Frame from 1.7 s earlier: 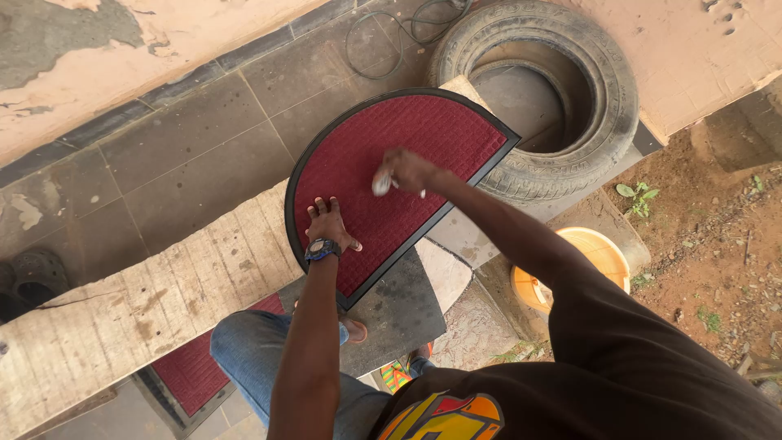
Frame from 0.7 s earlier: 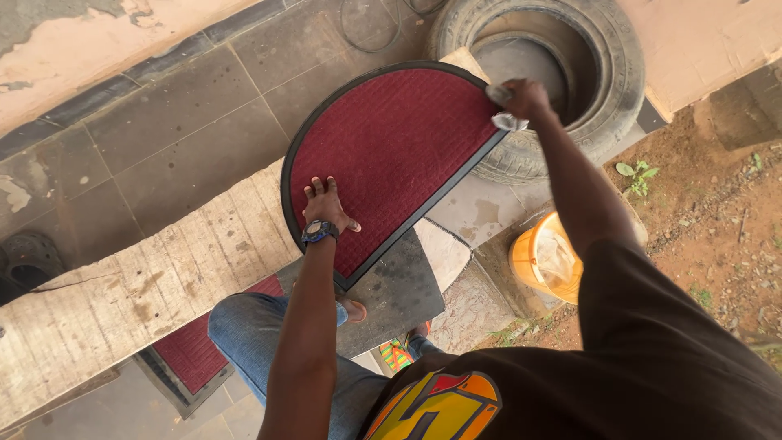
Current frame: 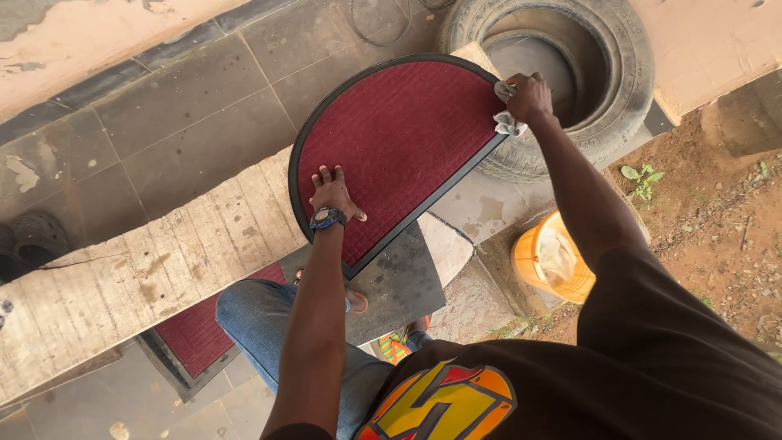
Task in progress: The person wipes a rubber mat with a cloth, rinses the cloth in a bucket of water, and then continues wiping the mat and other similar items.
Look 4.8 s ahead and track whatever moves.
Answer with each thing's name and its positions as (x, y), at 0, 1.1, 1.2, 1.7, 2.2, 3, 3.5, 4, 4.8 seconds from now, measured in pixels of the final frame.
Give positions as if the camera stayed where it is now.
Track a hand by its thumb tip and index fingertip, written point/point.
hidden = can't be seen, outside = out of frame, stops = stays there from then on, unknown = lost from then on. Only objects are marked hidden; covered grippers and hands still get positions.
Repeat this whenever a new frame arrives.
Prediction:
grey cloth: (507, 108) (356, 122) (370, 116) (438, 75) (337, 117) (328, 190) (314, 216) (367, 162) (360, 185)
left hand: (365, 222)/(336, 166) (364, 224)/(334, 169) (366, 226)/(337, 168) (367, 225)/(339, 167) (369, 224)/(340, 168) (376, 240)/(351, 206) (314, 227)/(303, 218) (312, 236)/(291, 239) (312, 232)/(323, 252)
right hand: (510, 107)/(506, 85) (368, 111)/(361, 100) (374, 111)/(369, 95) (436, 93)/(448, 69) (336, 108)/(332, 99) (334, 174)/(315, 187) (337, 224)/(310, 222) (367, 164)/(364, 153) (370, 192)/(360, 174)

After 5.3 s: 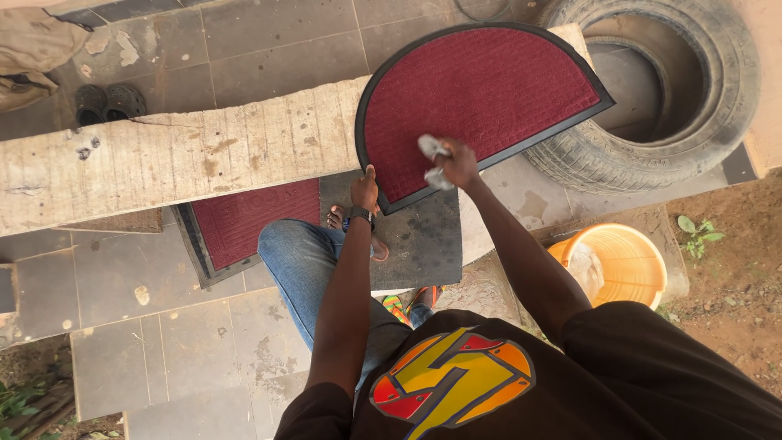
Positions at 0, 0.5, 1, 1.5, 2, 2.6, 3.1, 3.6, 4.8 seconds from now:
grey cloth: (435, 161) (402, 229) (406, 188) (446, 164) (416, 184) (392, 251) (515, 127) (410, 173) (402, 144)
left hand: (370, 162)/(370, 187) (375, 163)/(374, 177) (382, 179)/(377, 182) (375, 183)/(364, 178) (379, 178)/(371, 190) (383, 173)/(379, 186) (405, 175)/(393, 145) (409, 158)/(383, 140) (400, 149)/(370, 145)
right hand: (438, 156)/(438, 143) (392, 228)/(385, 219) (407, 193)/(411, 188) (452, 171)/(453, 159) (417, 188)/(420, 178) (380, 241)/(384, 235) (519, 131)/(528, 115) (407, 186)/(401, 172) (417, 155)/(397, 139)

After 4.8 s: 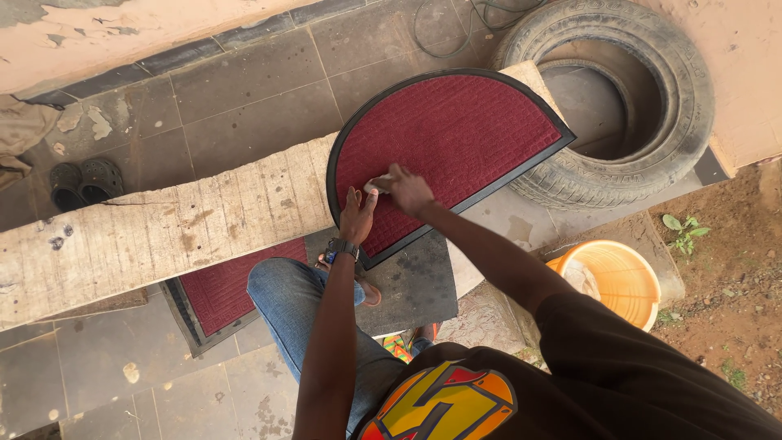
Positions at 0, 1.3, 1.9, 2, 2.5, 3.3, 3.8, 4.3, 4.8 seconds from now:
red semicircular rubber-backed mat: (440, 153) (446, 164) (435, 170) (436, 168) (438, 158) stops
grey cloth: (378, 186) (424, 151) (398, 255) (403, 260) (450, 145) (430, 172) (420, 117) (424, 189) (398, 124)
left hand: (376, 192)/(347, 188) (363, 184)/(361, 189) (407, 223)/(377, 198) (410, 231)/(380, 194) (407, 223)/(397, 182) (409, 226)/(403, 169) (410, 234)/(402, 172) (409, 235)/(392, 171) (409, 232)/(395, 170)
right hand: (394, 194)/(372, 181) (428, 156)/(415, 133) (409, 263)/(388, 251) (413, 261)/(391, 253) (456, 162)/(450, 138) (432, 181)/(435, 170) (428, 125)/(422, 114) (439, 198)/(423, 193) (414, 133)/(394, 126)

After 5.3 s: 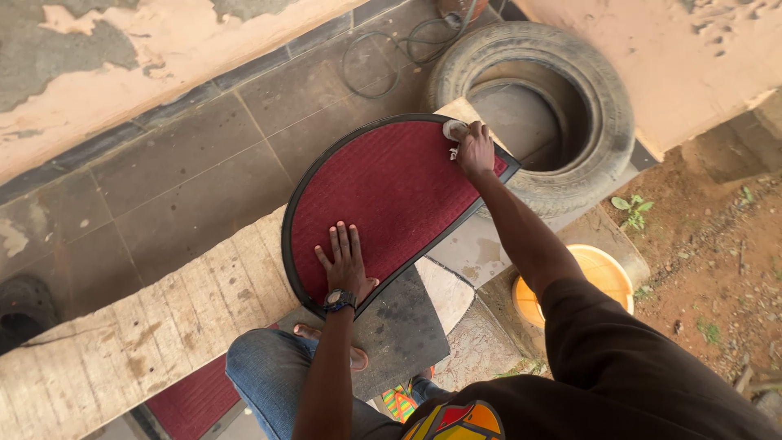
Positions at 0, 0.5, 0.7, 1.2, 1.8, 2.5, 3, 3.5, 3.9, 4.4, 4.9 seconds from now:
red semicircular rubber-backed mat: (389, 205) (389, 205) (389, 205) (396, 225) (396, 230) (407, 171) (381, 189) (360, 237) (349, 213) (346, 200) (349, 204)
grey cloth: (455, 133) (474, 189) (471, 195) (471, 213) (465, 208) (456, 87) (320, 213) (323, 309) (317, 309) (320, 301) (339, 294)
left hand: (379, 281)/(350, 226) (382, 286)/(349, 227) (385, 291)/(350, 232) (394, 311)/(355, 249) (391, 306)/(373, 267) (430, 285)/(400, 257) (328, 270)/(313, 254) (247, 317)/(208, 320) (301, 250)/(276, 237) (314, 234)/(300, 226) (319, 229)/(309, 227)
right hand: (461, 151)/(453, 135) (477, 195)/(481, 183) (473, 195)/(484, 190) (465, 197)/(469, 202) (455, 196)/(465, 182) (443, 77)/(494, 35) (333, 211)/(302, 197) (338, 310)/(304, 301) (333, 307)/(309, 299) (322, 291)/(310, 289) (345, 286)/(326, 276)

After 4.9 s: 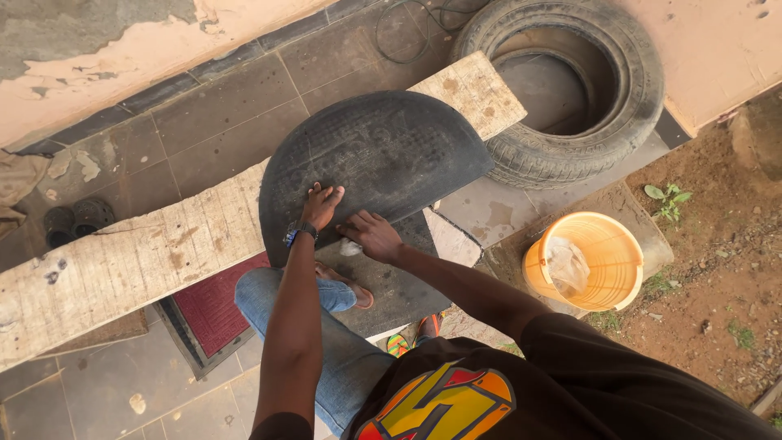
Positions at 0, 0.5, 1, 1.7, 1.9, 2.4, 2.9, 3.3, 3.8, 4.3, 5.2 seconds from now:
red semicircular rubber-backed mat: (370, 169) (363, 181) (374, 170) (371, 135) stops
grey cloth: (351, 247) (474, 188) (488, 160) (523, 228) (533, 237) (593, 267) (602, 307) (563, 316) (577, 304) (614, 286) (610, 305)
left hand: (340, 186)/(331, 187) (363, 244)/(361, 196) (372, 221)/(385, 182) (481, 223)/(477, 179) (516, 246)/(513, 204) (582, 267)/(579, 253) (586, 308)/(596, 296) (573, 316)/(576, 304) (580, 314)/(582, 305) (617, 265)/(601, 277) (617, 309)/(604, 292)
right hand: (357, 241)/(341, 228) (466, 179)/(471, 185) (479, 154)/(488, 156) (548, 216)/(530, 209) (561, 232)/(544, 225) (613, 272)/(611, 270) (612, 305)/(613, 309) (568, 305)/(569, 314) (577, 295)/(571, 304) (652, 284)/(634, 278) (629, 303)/(611, 300)

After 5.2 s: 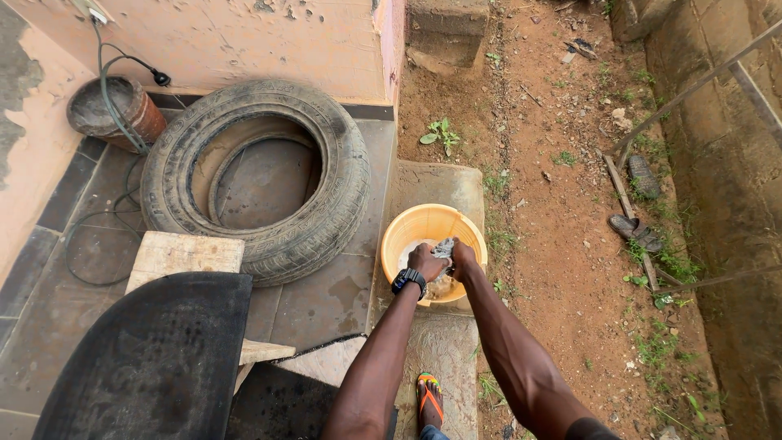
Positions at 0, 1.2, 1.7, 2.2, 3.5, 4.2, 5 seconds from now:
grey cloth: (444, 253) (447, 245) (446, 253) (438, 241) (443, 227) (442, 224) (451, 224)
left hand: (445, 258)/(428, 251) (439, 250)/(440, 223) (444, 264)/(450, 238) (428, 228)/(435, 207) (443, 210)/(443, 208) (441, 206)/(434, 200) (445, 211)/(443, 211)
right hand: (454, 234)/(444, 243) (464, 232)/(447, 241) (437, 222)/(426, 230) (442, 221)/(426, 226) (456, 226)/(441, 236) (454, 213)/(442, 218) (446, 229)/(436, 233)

